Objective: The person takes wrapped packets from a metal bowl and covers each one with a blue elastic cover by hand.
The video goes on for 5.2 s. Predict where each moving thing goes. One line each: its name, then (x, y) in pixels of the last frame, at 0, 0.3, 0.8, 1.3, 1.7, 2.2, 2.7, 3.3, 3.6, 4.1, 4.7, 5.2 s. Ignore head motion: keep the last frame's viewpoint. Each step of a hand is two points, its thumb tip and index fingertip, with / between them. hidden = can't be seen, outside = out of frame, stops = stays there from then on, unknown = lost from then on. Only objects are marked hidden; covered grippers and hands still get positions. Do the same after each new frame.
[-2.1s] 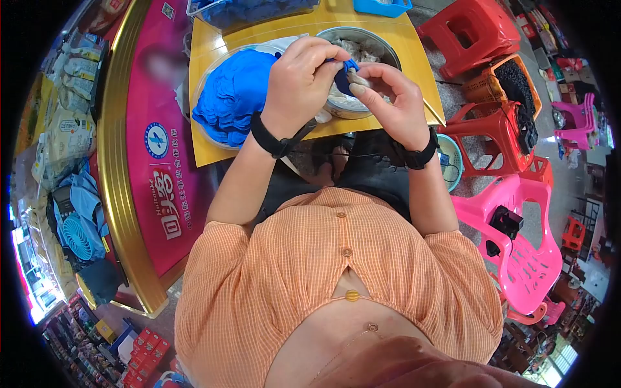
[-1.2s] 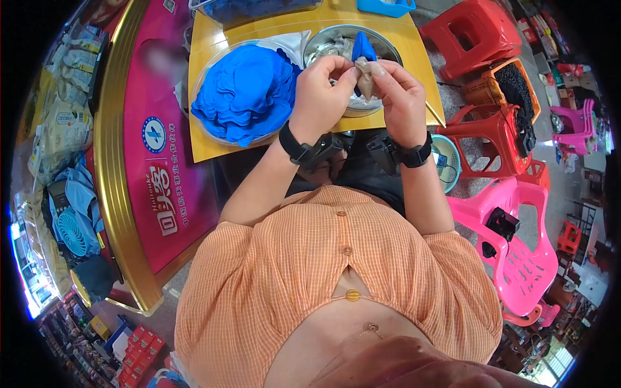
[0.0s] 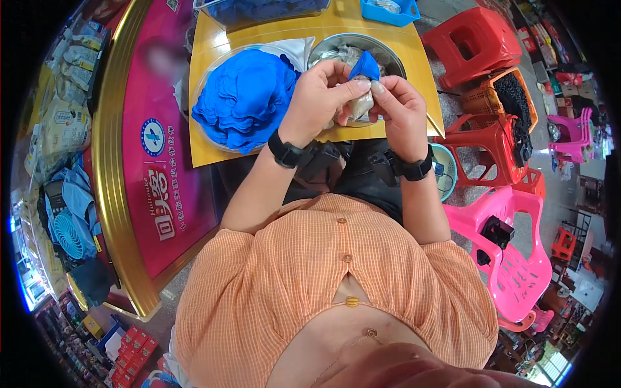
blue elastic cover: (365, 67) (364, 73) (353, 70) (358, 73) (362, 72) (355, 75) (357, 61) (348, 91) (349, 101) (357, 89) (379, 87) (377, 83)
beige wrapped packet: (360, 102) (354, 101) (352, 99) (355, 106) (356, 101) (347, 104) (369, 78) (362, 79) (369, 82) (379, 77) (378, 71) (371, 64)
left hand: (365, 82)/(356, 79) (358, 83)/(353, 78) (352, 79)/(347, 78) (356, 89)/(348, 80) (349, 82)/(350, 79) (346, 81)/(343, 82) (359, 85)/(352, 79) (346, 80)/(345, 72) (356, 76)/(357, 65) (362, 85)/(362, 71) (365, 84)/(360, 74) (368, 91)/(360, 74)
right hand: (376, 87)/(373, 88) (378, 89)/(373, 94) (364, 91)/(368, 87) (371, 94)/(365, 93) (371, 96)/(366, 90) (357, 104)/(357, 96) (364, 87)/(364, 84) (368, 92)/(373, 72) (362, 95)/(362, 79) (379, 83)/(381, 68) (392, 84)/(392, 62) (394, 79)/(396, 64)

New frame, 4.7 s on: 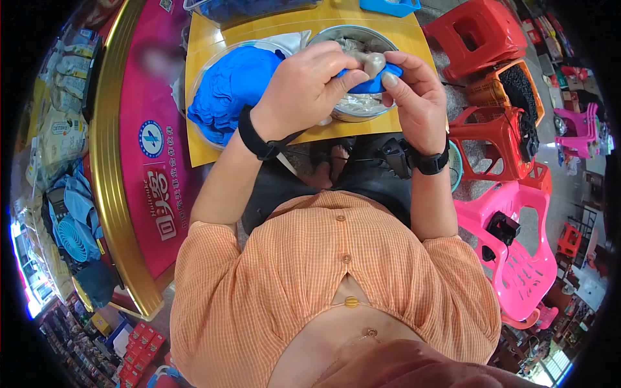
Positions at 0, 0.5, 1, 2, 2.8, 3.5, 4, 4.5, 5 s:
blue elastic cover: (375, 81) (371, 78) (363, 80) (364, 100) (346, 85) (347, 85) (359, 91) (368, 99) (374, 96)
beige wrapped packet: (373, 64) (363, 57) (350, 60) (354, 77) (360, 78) (351, 82) (370, 79) (366, 85) (365, 88)
left hand: (359, 79)/(354, 68) (362, 87)/(351, 69) (354, 95)/(343, 78) (362, 98)/(356, 81) (343, 77)/(339, 70) (345, 68)/(342, 70) (356, 94)/(359, 76) (363, 118)/(356, 97) (358, 115)/(355, 99)
right hand: (389, 78)/(388, 54) (390, 73)/(392, 56) (387, 75)/(389, 58) (370, 83)/(359, 65) (369, 91)/(371, 75) (364, 89)/(361, 76) (381, 88)/(373, 65) (392, 77)/(392, 66) (395, 71)/(396, 64)

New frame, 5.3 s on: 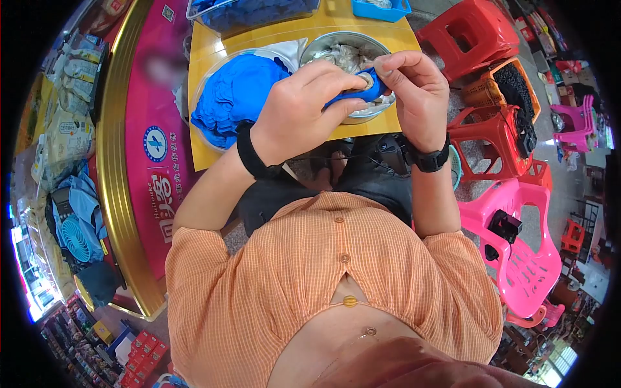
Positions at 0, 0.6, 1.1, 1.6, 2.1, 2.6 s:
blue elastic cover: (368, 90) (359, 77) (358, 81) (358, 82) (326, 69) (327, 75)
left hand: (360, 107)/(357, 89) (348, 96)/(340, 89) (361, 96)/(352, 88) (354, 86)/(368, 86) (319, 70)/(323, 60) (318, 74)/(311, 59)
right hand: (385, 67)/(384, 62) (384, 61)/(379, 49) (363, 67)/(356, 61) (372, 57)/(356, 55) (348, 82)/(340, 76) (339, 90)/(332, 88)

